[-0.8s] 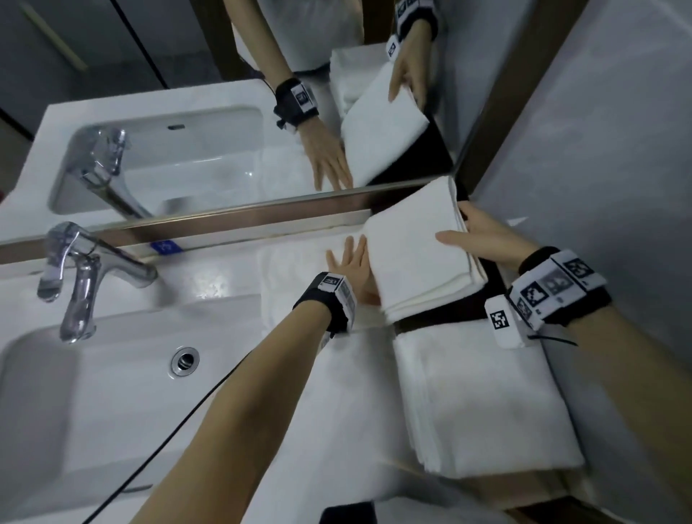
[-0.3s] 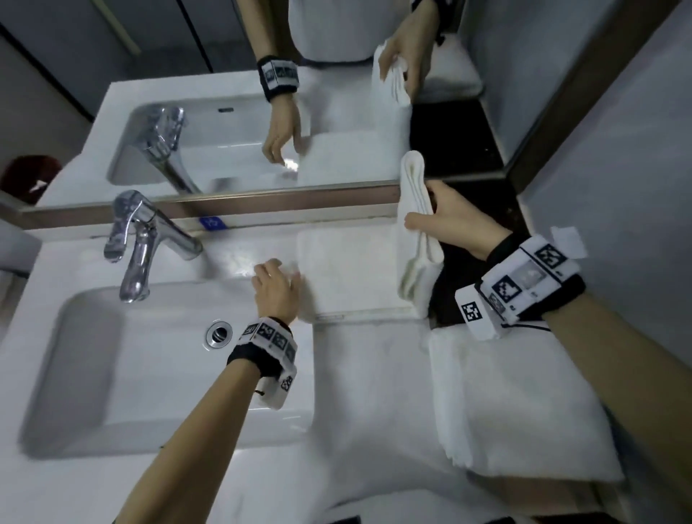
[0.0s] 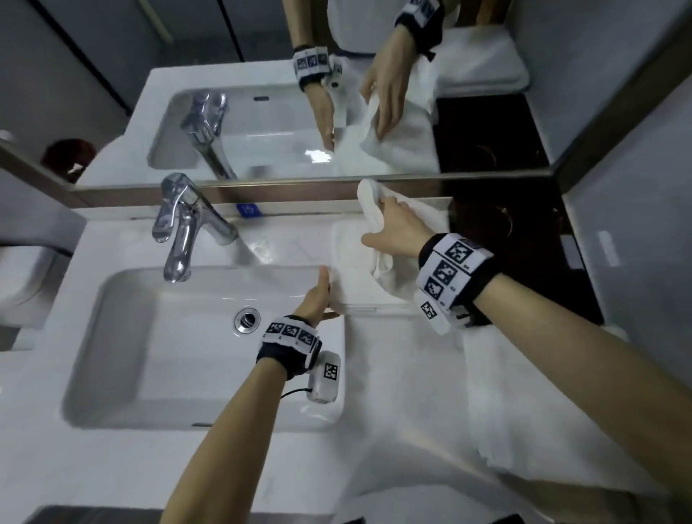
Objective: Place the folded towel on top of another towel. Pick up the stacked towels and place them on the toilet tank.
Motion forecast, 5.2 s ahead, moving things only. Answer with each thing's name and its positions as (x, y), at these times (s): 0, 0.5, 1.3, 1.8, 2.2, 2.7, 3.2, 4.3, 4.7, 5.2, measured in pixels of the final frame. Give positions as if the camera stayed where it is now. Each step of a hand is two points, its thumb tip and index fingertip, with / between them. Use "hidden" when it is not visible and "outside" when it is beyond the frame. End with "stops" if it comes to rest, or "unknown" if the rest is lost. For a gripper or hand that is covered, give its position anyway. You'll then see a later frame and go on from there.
folded white towel: (389, 246) (385, 260) (375, 313) (438, 331) (613, 385) (551, 393) (437, 425) (443, 461) outside outside
folded white towel: (362, 283) (362, 283) (408, 422) outside outside outside outside outside hidden hidden
stack of folded white towels: (546, 416) (546, 416) (546, 416) (546, 416) (546, 416) (560, 515) outside outside hidden hidden
left hand: (324, 263)/(344, 282) (344, 251)/(331, 268) (330, 321)/(323, 327) (360, 325)/(360, 326) (531, 361)/(513, 363) (492, 396)/(470, 388) (377, 440)/(345, 407) (383, 480)/(370, 456) outside/(371, 506) outside
right hand: (363, 237)/(383, 203) (402, 233)/(400, 220) (405, 306)/(430, 301) (490, 320)/(495, 309) outside (623, 402)/(648, 371) (488, 404)/(511, 354) (502, 447)/(484, 430) outside/(503, 523) outside

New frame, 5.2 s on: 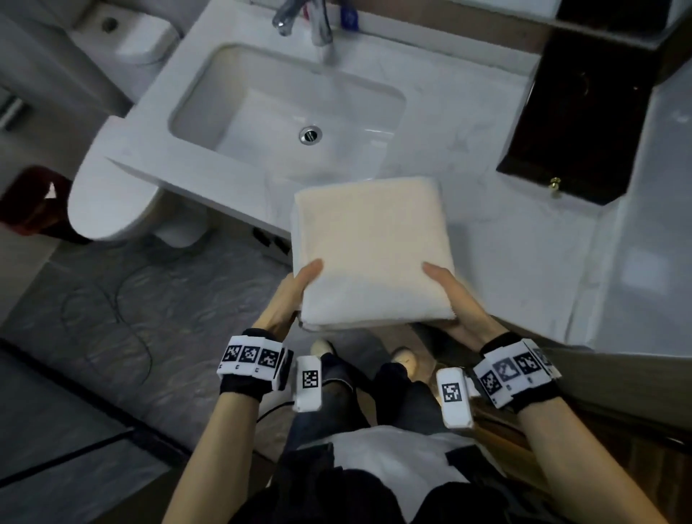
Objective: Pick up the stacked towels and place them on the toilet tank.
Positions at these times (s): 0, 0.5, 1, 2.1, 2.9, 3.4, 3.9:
folded white towel: (371, 248) (175, 245) (22, 197) outside outside outside outside
left hand: (324, 261)/(334, 270) (117, 273)/(151, 268) outside/(20, 227) outside outside outside outside
right hand: (418, 268)/(402, 277) (217, 242)/(226, 250) (51, 180)/(72, 192) outside outside outside outside

